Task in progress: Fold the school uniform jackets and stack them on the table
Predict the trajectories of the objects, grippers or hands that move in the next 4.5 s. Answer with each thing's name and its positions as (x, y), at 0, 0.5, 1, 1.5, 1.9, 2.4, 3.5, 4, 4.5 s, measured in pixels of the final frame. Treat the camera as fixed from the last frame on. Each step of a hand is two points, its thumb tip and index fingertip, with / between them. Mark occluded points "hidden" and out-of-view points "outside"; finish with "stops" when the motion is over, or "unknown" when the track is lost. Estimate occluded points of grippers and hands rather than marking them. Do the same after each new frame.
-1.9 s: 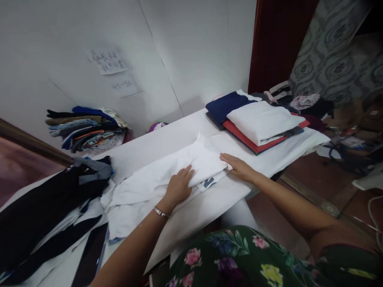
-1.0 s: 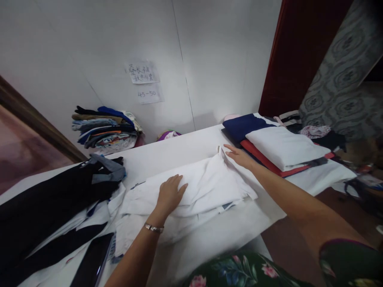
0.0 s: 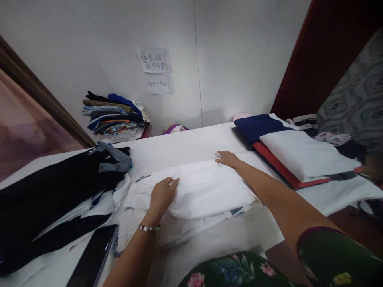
left hand: (177, 178)/(176, 185) (178, 182)/(175, 186) (175, 180)/(172, 182) (203, 197)/(200, 182) (202, 194)/(200, 182) (188, 191)/(189, 183) (185, 193)/(187, 184) (186, 196)/(181, 186) (185, 194)/(181, 184)
right hand: (216, 160)/(217, 152) (221, 148)/(222, 147) (214, 172)/(214, 166) (236, 152)/(229, 150) (257, 212)/(251, 188) (243, 203)/(230, 193) (211, 173)/(212, 165) (211, 174)/(210, 164) (225, 166)/(225, 159)

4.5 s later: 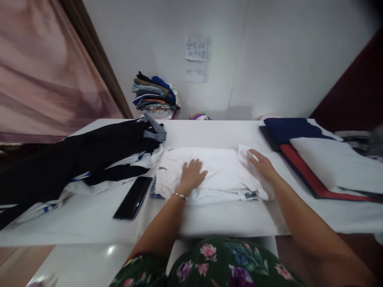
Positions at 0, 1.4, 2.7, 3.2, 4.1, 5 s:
white school uniform jacket with blue-trimmed hem: (211, 175) (239, 175) (238, 176) (237, 177) (232, 175) (229, 174)
left hand: (205, 171)/(203, 163) (229, 174)/(226, 167) (193, 157)/(187, 157) (195, 159)/(188, 153) (219, 154)/(222, 148) (217, 167)/(223, 163)
right hand: (248, 156)/(248, 151) (252, 176)/(249, 163) (241, 186)/(238, 175) (241, 187)/(237, 174) (238, 185)/(236, 173) (261, 180)/(262, 168)

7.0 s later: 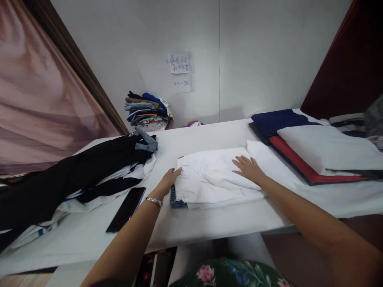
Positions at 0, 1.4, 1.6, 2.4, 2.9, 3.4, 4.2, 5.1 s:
white school uniform jacket with blue-trimmed hem: (220, 175) (215, 176) (214, 175) (218, 174) (218, 175) (218, 174) (217, 173) (211, 179)
left hand: (181, 167)/(178, 169) (200, 176)/(198, 162) (210, 192)/(212, 178) (183, 194)/(189, 187) (176, 195)/(186, 186) (174, 195)/(185, 186) (208, 180)/(209, 169) (204, 180)/(206, 170)
right hand: (233, 170)/(232, 161) (209, 185)/(208, 171) (222, 180)/(219, 167) (240, 188)/(233, 181) (237, 193)/(231, 184) (250, 190)/(236, 182) (210, 186)/(209, 172) (240, 161)/(242, 152)

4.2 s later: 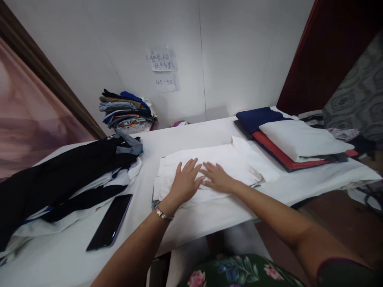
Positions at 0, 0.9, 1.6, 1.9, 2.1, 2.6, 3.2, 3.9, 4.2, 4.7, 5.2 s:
white school uniform jacket with blue-trimmed hem: (208, 171) (203, 177) (202, 176) (201, 176) (201, 176) (198, 176) (205, 174) (201, 175) (199, 172) (204, 169) (208, 170)
left hand: (200, 178)/(200, 167) (196, 179)/(197, 169) (192, 180)/(197, 169) (192, 180)/(197, 170) (192, 179)/(196, 169) (191, 179)/(197, 169) (179, 171)/(181, 164) (163, 172)/(161, 171) (161, 171)/(157, 167) (161, 172)/(153, 170) (170, 186)/(168, 177)
right hand: (203, 184)/(200, 170) (229, 157)/(230, 148) (225, 150)/(227, 143) (223, 153)/(225, 146) (228, 148)/(229, 145) (237, 172)/(237, 161) (225, 170)/(225, 158) (222, 169)/(221, 158) (228, 166)/(226, 155) (237, 181)/(230, 174) (210, 195)/(201, 185)

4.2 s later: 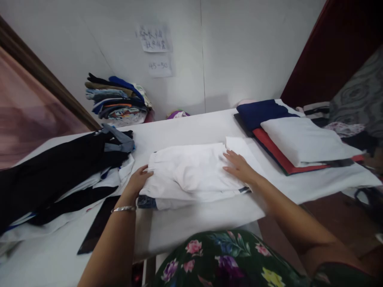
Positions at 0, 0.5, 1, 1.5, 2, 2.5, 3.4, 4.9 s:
white school uniform jacket with blue-trimmed hem: (194, 174) (199, 172) (203, 174) (202, 176) (202, 176) (202, 176) (207, 176) (199, 177)
left hand: (154, 172)/(150, 167) (153, 175)/(145, 171) (162, 191)/(160, 181) (153, 199)/(161, 187) (154, 199)/(142, 186) (146, 199)/(146, 185) (171, 156)/(170, 155) (163, 156)/(166, 152)
right hand: (225, 169)/(223, 156) (233, 188)/(226, 179) (203, 201)/(195, 191) (205, 195)/(200, 196) (205, 199)/(198, 196) (204, 203)/(197, 199) (211, 150)/(210, 146) (227, 149)/(229, 142)

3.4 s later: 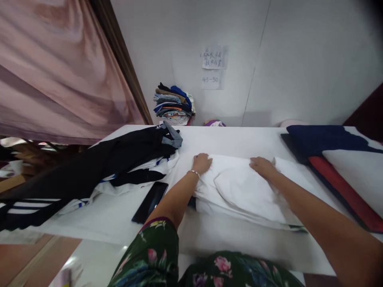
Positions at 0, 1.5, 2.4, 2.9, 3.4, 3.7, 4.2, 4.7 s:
white school uniform jacket with blue-trimmed hem: (242, 190) (234, 188) (232, 184) (237, 183) (241, 184) (237, 185) (233, 182) (237, 185)
left hand: (211, 159)/(209, 158) (204, 157)/(206, 154) (250, 182)/(252, 173) (246, 186)/(247, 176) (248, 183)/(248, 176) (255, 209)/(257, 193) (236, 196)/(251, 193) (227, 197)/(243, 191)
right hand: (251, 164)/(250, 160) (272, 168)/(274, 161) (273, 181)/(274, 172) (314, 187)/(309, 181) (314, 233)/(317, 209) (318, 224)/(307, 205) (319, 226)/(306, 205) (312, 224)/(309, 200)

